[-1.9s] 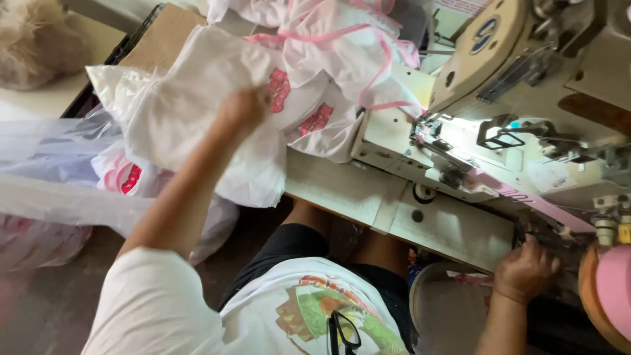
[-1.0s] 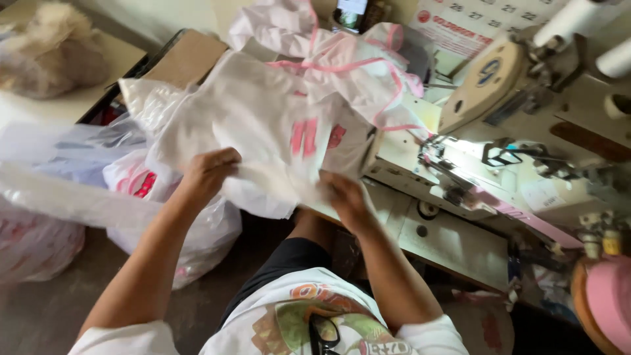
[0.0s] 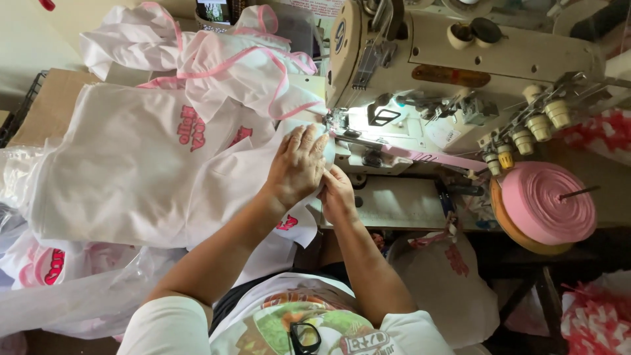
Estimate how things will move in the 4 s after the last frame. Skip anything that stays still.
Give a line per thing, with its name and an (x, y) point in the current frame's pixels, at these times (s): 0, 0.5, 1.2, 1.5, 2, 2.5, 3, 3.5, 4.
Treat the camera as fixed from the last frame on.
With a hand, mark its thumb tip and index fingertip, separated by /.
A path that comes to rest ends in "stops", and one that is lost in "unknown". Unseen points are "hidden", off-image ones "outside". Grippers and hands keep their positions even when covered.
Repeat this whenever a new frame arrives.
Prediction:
white Hello Kitty fabric panel: (246, 197) (267, 203) (264, 155) (262, 152) (261, 141) (268, 139) (269, 137) (269, 144) (280, 137)
left hand: (324, 157)/(326, 134) (322, 159)/(328, 146) (322, 165)/(316, 150) (319, 150)/(323, 133) (320, 114)/(312, 108) (315, 117)/(304, 97) (319, 168)/(323, 151) (328, 154)/(324, 138) (315, 166)/(317, 164)
right hand: (322, 167)/(316, 166) (318, 181)/(315, 184) (315, 161)/(314, 158) (325, 159)/(322, 163) (306, 175)/(305, 177) (303, 179)/(299, 176) (309, 181)/(305, 176) (318, 169)/(318, 171) (328, 166)/(323, 169)

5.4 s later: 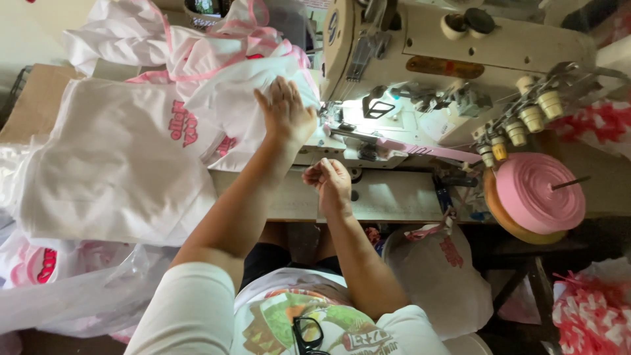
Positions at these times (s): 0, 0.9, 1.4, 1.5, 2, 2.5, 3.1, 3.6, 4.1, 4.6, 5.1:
white Hello Kitty fabric panel: (246, 99) (236, 90) stops
white Hello Kitty fabric panel: (113, 163) (102, 158) (238, 242) (248, 209) (245, 189) (270, 183) (267, 150) (266, 148) (264, 133) (271, 130) (279, 114)
left hand: (312, 107)/(291, 84) (169, 212)/(163, 193) (210, 151)/(222, 137) (246, 158)/(252, 116) (322, 158)/(326, 136) (314, 160)/(320, 150) (313, 172)/(319, 141) (308, 121)/(306, 99) (318, 150)/(323, 134) (308, 147)/(302, 121) (270, 143)/(276, 139)
right hand: (324, 159)/(318, 166) (173, 193)/(176, 198) (327, 172)/(336, 190) (321, 129)/(319, 143) (311, 171)/(307, 173) (319, 173)/(314, 174) (317, 152)/(316, 153) (325, 153)/(313, 159) (308, 163)/(304, 162) (316, 169)/(311, 172) (325, 155)/(323, 161)

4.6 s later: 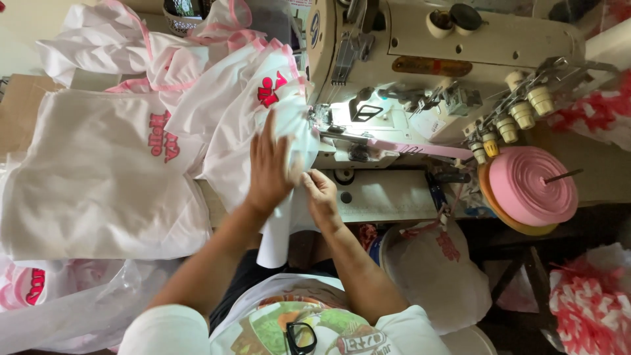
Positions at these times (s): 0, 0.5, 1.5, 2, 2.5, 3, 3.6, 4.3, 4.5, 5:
white Hello Kitty fabric panel: (256, 138) (266, 120) (243, 97) (239, 92) stops
white Hello Kitty fabric panel: (99, 176) (99, 176) (99, 176) (103, 168) (148, 213) (227, 185) (229, 186) (243, 187) (258, 184) (275, 165)
left hand: (296, 155)/(286, 130) (257, 151)/(263, 147) (286, 103)/(280, 74) (189, 219)/(186, 219) (132, 254)/(149, 234) (301, 167)/(307, 146) (309, 156)/(311, 143) (312, 154)/(311, 147) (313, 151)/(317, 140) (276, 207)/(279, 202)
right hand: (307, 173)/(302, 177) (315, 159)/(313, 165) (314, 171)/(314, 177) (214, 196)/(197, 185) (256, 245)/(249, 252) (305, 165)/(302, 169) (305, 171)/(303, 178) (297, 170)/(291, 166) (302, 180)/(302, 185) (315, 173)/(316, 176)

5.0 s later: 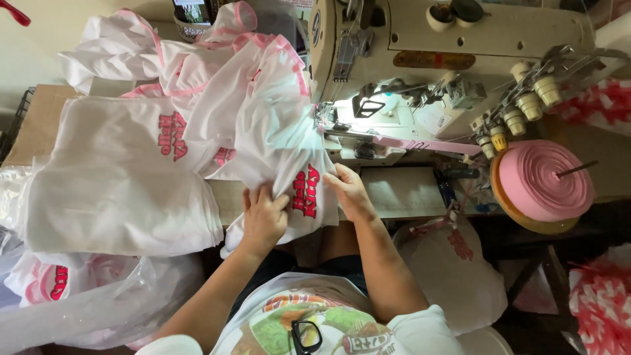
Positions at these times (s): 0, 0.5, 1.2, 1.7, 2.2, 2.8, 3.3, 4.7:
white Hello Kitty fabric panel: (281, 168) (265, 155) (274, 154) (265, 146) (270, 133) (279, 129) (267, 131) (243, 91)
left hand: (283, 209)/(286, 204) (313, 163)/(314, 149) (300, 115)/(290, 94) (314, 150)/(315, 129) (306, 156)/(304, 148) (286, 93)/(297, 89) (223, 130)/(234, 111) (197, 203)/(193, 192)
right hand: (320, 174)/(321, 177) (307, 161)/(310, 166) (304, 171)/(301, 172) (305, 180)/(300, 178) (318, 165)/(314, 173) (306, 160)/(305, 163) (308, 171)/(307, 167) (313, 179)/(311, 185)

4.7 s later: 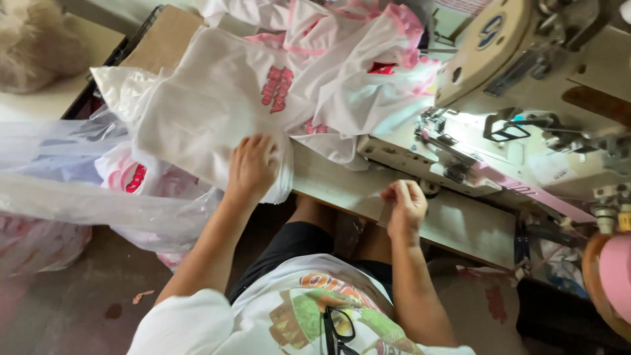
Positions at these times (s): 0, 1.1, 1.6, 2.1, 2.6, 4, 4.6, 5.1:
white Hello Kitty fabric panel: (212, 108) (330, 191) (325, 158) (334, 166) (351, 174) (363, 140) (369, 136) (378, 147)
left hand: (279, 162)/(280, 150) (377, 115)/(378, 109) (415, 172)/(419, 147) (412, 171)/(416, 161) (403, 162)/(417, 153) (410, 119)/(412, 99) (411, 146)/(415, 124) (388, 148)/(386, 125)
right hand: (394, 182)/(390, 186) (412, 156)/(395, 153) (387, 188)/(383, 186) (394, 165)/(393, 164) (380, 195)/(374, 193) (385, 169)/(380, 166) (385, 177)/(381, 174) (409, 162)/(404, 166)

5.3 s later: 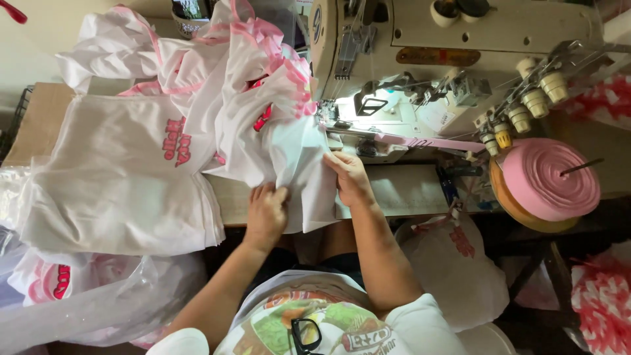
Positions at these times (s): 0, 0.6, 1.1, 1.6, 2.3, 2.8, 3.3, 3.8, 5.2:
white Hello Kitty fabric panel: (281, 148) (280, 127) (266, 110) (259, 104) (196, 85) stops
white Hello Kitty fabric panel: (116, 176) (116, 176) (116, 176) (116, 176) (116, 176) (105, 167) (243, 247) (248, 190) (260, 158)
left hand: (286, 197)/(288, 196) (281, 111)/(273, 104) (312, 143)/(300, 112) (245, 106)/(223, 78) (186, 169)/(179, 160) (161, 226)/(152, 209) (193, 179)/(210, 173) (316, 165)/(316, 141) (312, 152)/(315, 135)
right hand: (324, 154)/(324, 159) (310, 158)/(313, 159) (318, 152)/(316, 166) (323, 173)/(318, 181) (308, 174)/(306, 181) (155, 204)/(153, 205) (316, 191)/(318, 200) (308, 182)/(306, 185) (310, 150)/(316, 157)

